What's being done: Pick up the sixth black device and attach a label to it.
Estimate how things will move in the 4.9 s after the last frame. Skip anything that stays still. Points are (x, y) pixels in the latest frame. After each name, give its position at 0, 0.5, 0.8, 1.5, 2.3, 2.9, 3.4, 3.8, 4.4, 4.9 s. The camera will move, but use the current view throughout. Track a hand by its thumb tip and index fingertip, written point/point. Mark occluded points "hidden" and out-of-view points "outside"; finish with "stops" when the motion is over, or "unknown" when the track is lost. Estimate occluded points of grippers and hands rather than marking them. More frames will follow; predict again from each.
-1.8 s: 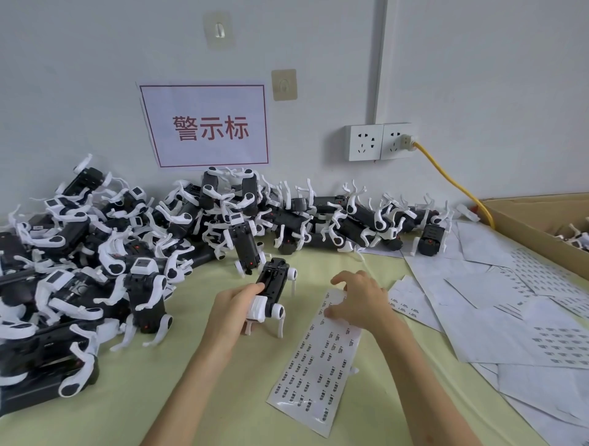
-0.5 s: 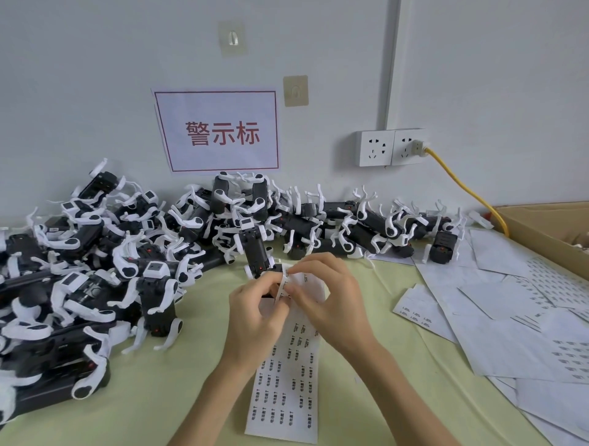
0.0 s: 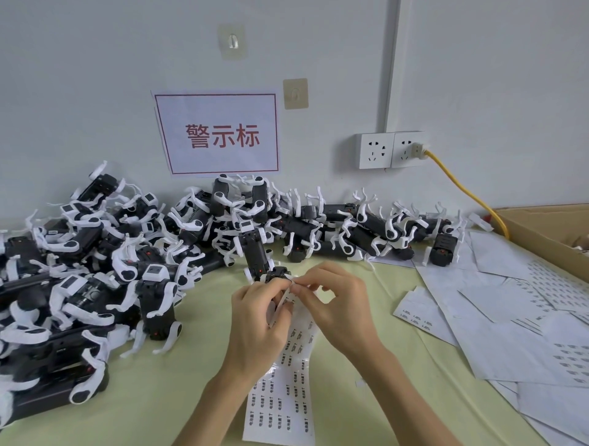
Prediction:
white label sheet: (284, 368) (288, 365) (293, 361) (303, 377) stops
small sticker label: hidden hidden (311, 271) (296, 280) (288, 287) (298, 281) stops
left hand: (286, 302)/(303, 292) (292, 303)/(302, 279) (297, 301)/(292, 269) (288, 289)/(295, 281) (281, 290)/(280, 267) (271, 291)/(264, 280) (281, 299)/(291, 290) (298, 295)/(301, 279) (298, 298)/(298, 279) (299, 296)/(296, 278)
right hand: (295, 288)/(294, 287) (309, 275)/(303, 275) (313, 273)/(309, 259) (296, 285)/(290, 269) (292, 291)/(291, 294) (301, 281)/(298, 284) (292, 280)/(292, 286) (297, 278)/(296, 285) stops

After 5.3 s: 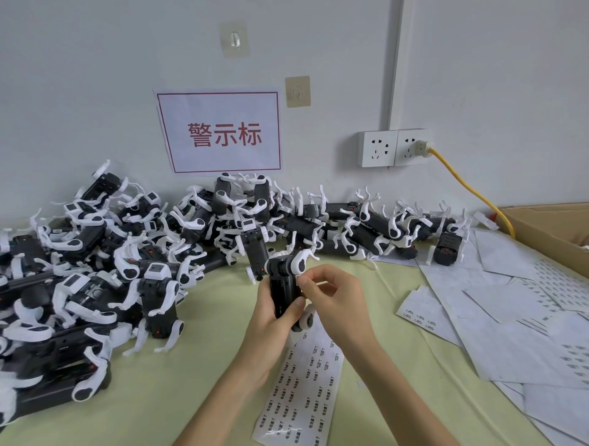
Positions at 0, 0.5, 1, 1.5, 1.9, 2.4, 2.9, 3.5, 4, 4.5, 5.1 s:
black robot dog with white legs: (286, 292) (287, 292) (290, 293) (290, 293) (293, 294) (292, 293) (293, 294) (286, 302) (287, 300) (290, 300) (289, 306)
left hand: (302, 294)/(297, 277) (301, 296)/(297, 277) (306, 300)/(305, 279) (302, 290)/(313, 276) (306, 292)/(316, 270) (304, 290)/(314, 273) (305, 295)/(313, 278) (289, 281)/(308, 289) (293, 291)/(307, 298) (299, 294)/(305, 297) (299, 292)/(309, 303)
right hand: (302, 279)/(301, 287) (301, 280)/(303, 288) (300, 280)/(306, 289) (295, 275)/(300, 281) (297, 275)/(302, 282) (299, 278)/(309, 289) (301, 280)/(311, 292) (294, 285)/(301, 298) (293, 288)/(298, 298) (297, 287)/(306, 300) (318, 264)/(317, 264)

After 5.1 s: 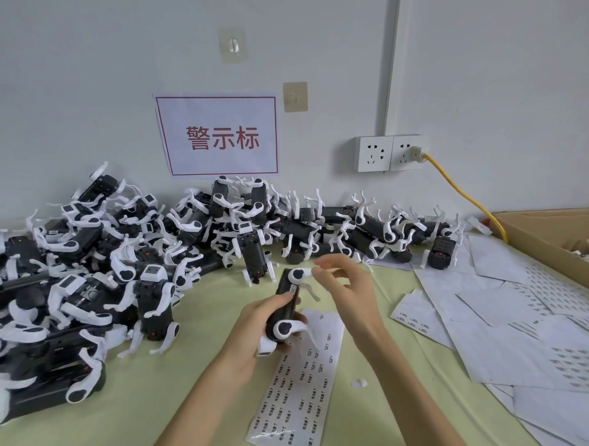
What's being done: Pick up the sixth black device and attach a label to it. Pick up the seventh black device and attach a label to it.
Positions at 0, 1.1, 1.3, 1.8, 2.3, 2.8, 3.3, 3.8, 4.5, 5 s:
black robot dog with white legs: (284, 308) (309, 258) (313, 252) (336, 246) hidden hidden hidden hidden hidden hidden
black robot dog with white legs: (155, 305) (155, 305) (148, 301) (208, 266) (277, 277) (269, 272) (275, 275) (270, 279) (267, 283) (287, 287)
left hand: (294, 294)/(304, 306) (155, 295)/(183, 301) (159, 297)/(181, 309) (208, 283)/(227, 287) (252, 281)/(266, 306) (244, 273)/(257, 301) (247, 268)/(280, 267) (253, 268)/(282, 267) (265, 274)/(271, 258) (288, 289)/(287, 269)
right hand: (313, 267)/(312, 267) (327, 262)/(317, 267) (331, 268)/(331, 277) (362, 244)/(345, 261) (505, 235)/(487, 229) (279, 303)/(285, 276) (284, 309)/(293, 273) (279, 307)/(278, 269) (276, 311)/(273, 272) (286, 303)/(284, 264)

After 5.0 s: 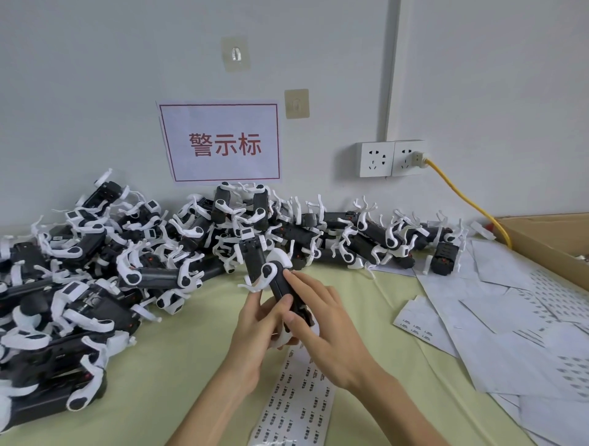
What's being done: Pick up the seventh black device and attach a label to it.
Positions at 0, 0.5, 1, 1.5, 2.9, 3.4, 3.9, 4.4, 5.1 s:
black robot dog with white legs: (288, 293) (288, 293) (282, 280) (291, 301) (265, 306) stops
white label sheet: (297, 387) (297, 387) (297, 387) (297, 387) (297, 370) (284, 383) stops
left hand: (290, 296)/(288, 275) (291, 298)/(289, 278) (265, 273)/(288, 280) (272, 280)/(297, 297) (283, 308)/(298, 300) (285, 305)/(302, 300) (288, 304)/(301, 298) (287, 302)/(301, 297) (287, 307)/(298, 299)
right hand: (288, 310)/(285, 271) (283, 314)/(287, 271) (289, 309)/(303, 271) (318, 282)/(320, 277) (306, 305)/(305, 292) (304, 311)/(305, 307) (310, 308)/(307, 316) (312, 304)/(309, 315) (311, 306)/(312, 312)

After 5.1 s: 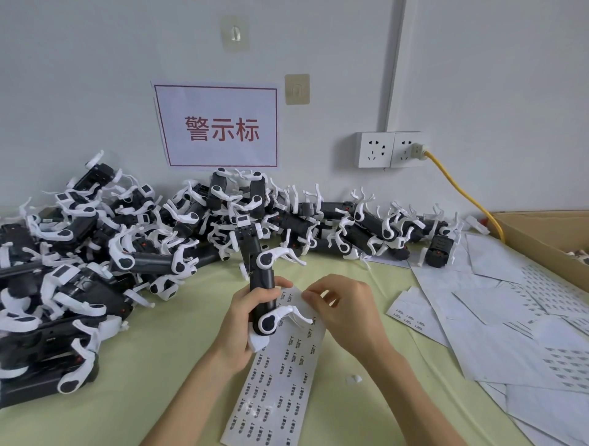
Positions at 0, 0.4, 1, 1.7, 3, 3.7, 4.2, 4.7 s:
black robot dog with white legs: (262, 295) (263, 295) (265, 299) (268, 302) (244, 286) (270, 293) (282, 299) (287, 300)
white label sheet: (277, 370) (275, 370) (277, 374) (274, 370) (289, 346) stops
small sticker label: hidden hidden hidden (314, 293) (315, 281) (307, 284) stops
left hand: (283, 295)/(294, 287) (283, 294)/(293, 286) (282, 299)/(291, 292) (286, 301)/(292, 297) (264, 286)/(252, 282) (291, 288)/(288, 286) (297, 303)/(301, 292) (302, 306)/(307, 285)
right hand: (306, 295)/(307, 300) (309, 294)/(305, 298) (305, 301)/(305, 302) (318, 289)/(313, 293) (319, 285)/(313, 282) (309, 289)/(306, 281) (303, 286)/(302, 274) (304, 286)/(303, 286)

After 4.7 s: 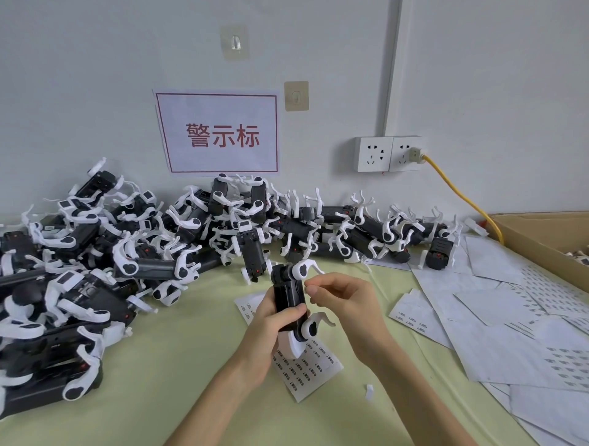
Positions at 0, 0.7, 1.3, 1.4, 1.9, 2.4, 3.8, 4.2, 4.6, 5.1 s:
small sticker label: (306, 286) (308, 284) (307, 291) (308, 290) (307, 291) (308, 291) (308, 291) (308, 291) (307, 291) (292, 286)
right hand: (307, 290)/(306, 290) (307, 288)/(307, 286) (308, 289)/(320, 259) (309, 289)/(321, 257) (307, 288)/(322, 254) (309, 288)/(321, 258) (309, 290)/(320, 263) (308, 290)/(320, 264) (306, 290)/(320, 267) (298, 291)/(297, 291)

